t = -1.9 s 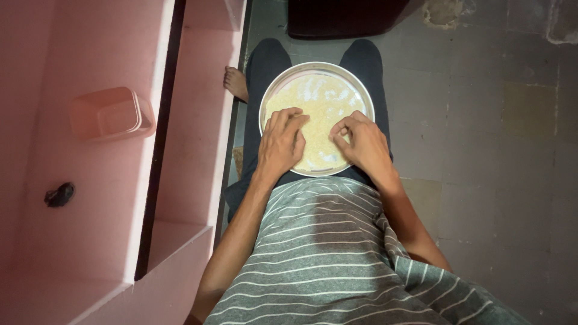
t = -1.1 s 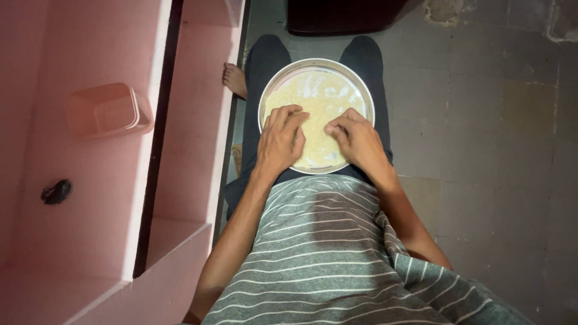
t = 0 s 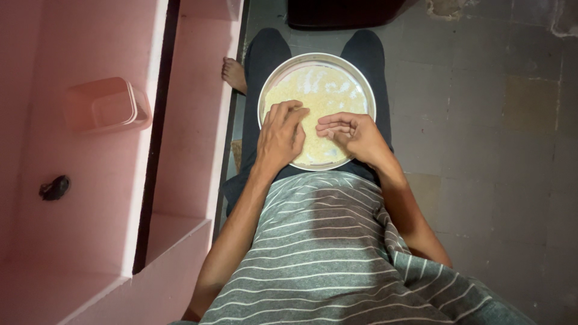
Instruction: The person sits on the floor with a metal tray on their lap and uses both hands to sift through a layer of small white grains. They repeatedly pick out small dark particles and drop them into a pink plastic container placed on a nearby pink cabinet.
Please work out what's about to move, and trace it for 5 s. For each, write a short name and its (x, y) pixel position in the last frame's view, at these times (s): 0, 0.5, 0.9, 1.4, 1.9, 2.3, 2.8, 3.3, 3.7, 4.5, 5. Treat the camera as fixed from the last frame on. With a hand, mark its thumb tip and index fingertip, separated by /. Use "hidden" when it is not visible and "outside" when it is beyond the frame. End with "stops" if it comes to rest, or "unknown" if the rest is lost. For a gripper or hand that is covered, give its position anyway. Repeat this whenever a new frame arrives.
left hand: (300, 127)/(306, 111) (300, 126)/(305, 111) (298, 127)/(306, 111) (298, 127)/(305, 111) (298, 127)/(305, 111) (298, 127)/(306, 111) (301, 129)/(300, 117) (312, 136)/(311, 115) (307, 134)/(309, 115) (317, 132)/(307, 111) (324, 172)/(321, 116)
right hand: (330, 133)/(321, 124) (327, 133)/(320, 124) (326, 131)/(321, 122) (328, 126)/(325, 118) (328, 127)/(332, 117) (329, 122)/(334, 114) (265, 94)/(267, 81) (130, 91)/(125, 85) (117, 94)/(107, 73) (287, 80)/(286, 68) (346, 150)/(347, 107)

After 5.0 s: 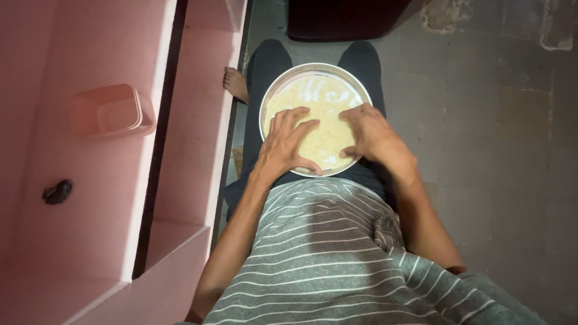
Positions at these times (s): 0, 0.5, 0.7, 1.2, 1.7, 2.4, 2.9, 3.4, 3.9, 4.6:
left hand: (320, 176)/(317, 122) (323, 165)/(314, 122) (308, 161)/(285, 116) (302, 159)/(295, 126) (302, 139)/(308, 127) (303, 138)/(305, 130) (302, 131)/(303, 124) (301, 133)/(301, 125) (316, 151)/(316, 136) (312, 144)/(305, 117)
right hand: (342, 155)/(342, 115) (315, 149)/(313, 126) (319, 149)/(318, 129) (320, 163)/(324, 117) (327, 134)/(320, 122) (329, 132)/(336, 126) (322, 154)/(322, 141) (328, 135)/(327, 135) (319, 152)/(321, 135) (323, 129)/(323, 111)

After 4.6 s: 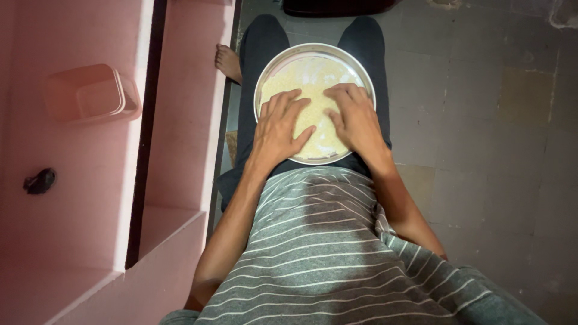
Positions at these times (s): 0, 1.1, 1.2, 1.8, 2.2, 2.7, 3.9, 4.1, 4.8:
left hand: (313, 129)/(306, 99) (317, 134)/(303, 95) (316, 138)/(305, 99) (304, 117)/(303, 101) (305, 118)/(303, 101) (297, 115)/(303, 102) stops
right hand: (325, 113)/(326, 93) (334, 120)/(340, 94) (328, 137)/(334, 97) (332, 115)/(331, 90) (326, 125)/(330, 91) (328, 127)/(324, 125) (319, 134)/(321, 128) (322, 132)/(325, 127) (324, 131)/(328, 128)

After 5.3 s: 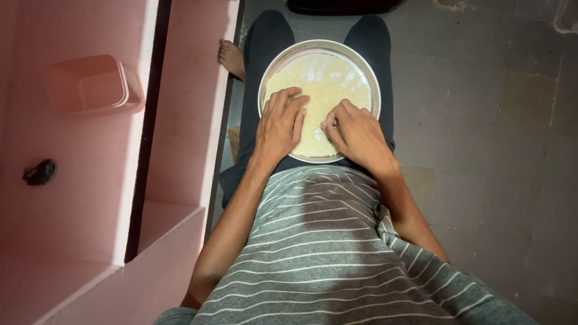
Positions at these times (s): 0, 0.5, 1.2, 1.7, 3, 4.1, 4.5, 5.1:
left hand: (304, 111)/(305, 97) (305, 112)/(306, 97) (304, 112)/(306, 97) (304, 118)/(305, 95) (300, 115)/(302, 100) (321, 153)/(308, 96) (318, 131)/(309, 101) (307, 123)/(307, 111)
right hand: (325, 124)/(333, 123) (327, 120)/(331, 120) (329, 108)/(331, 106) (231, 98)/(241, 91) (111, 79)/(112, 74) (319, 110)/(331, 77) (324, 130)/(321, 95) (322, 115)/(321, 103)

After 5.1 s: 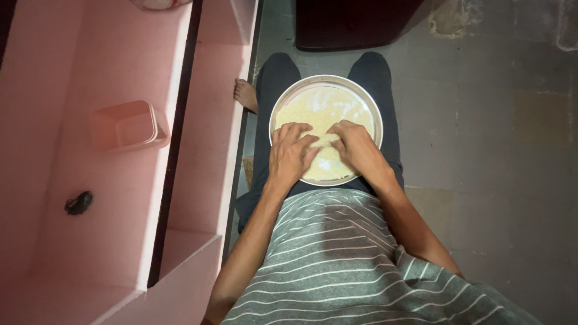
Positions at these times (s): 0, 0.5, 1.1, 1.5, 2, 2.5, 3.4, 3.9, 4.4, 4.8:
left hand: (317, 151)/(316, 139) (316, 145)/(315, 137) (308, 139)/(307, 131) (305, 138)/(308, 130) (286, 138)/(298, 118) (322, 159)/(314, 121) (316, 146)/(314, 127) (315, 142)/(312, 126) (320, 147)/(314, 127) (315, 146)/(315, 129)
right hand: (330, 142)/(329, 131) (336, 142)/(335, 131) (340, 166)/(336, 128) (336, 135)/(331, 126) (308, 165)/(304, 130) (332, 140)/(323, 128) (326, 160)/(325, 130) (333, 139)/(332, 119) (325, 158)/(324, 123) (335, 134)/(335, 120)

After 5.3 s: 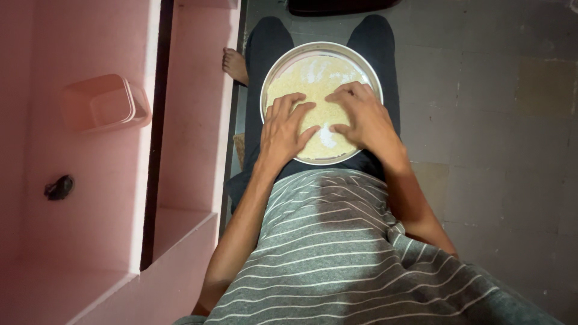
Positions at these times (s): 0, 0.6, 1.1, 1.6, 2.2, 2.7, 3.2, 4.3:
left hand: (316, 129)/(313, 105) (307, 119)/(311, 104) stops
right hand: (331, 131)/(329, 98) (334, 123)/(323, 119) (333, 124)/(323, 121) (330, 144)/(328, 129) (330, 140)/(324, 126) (328, 136)/(324, 123) (327, 126)/(329, 114) (330, 123)/(327, 115)

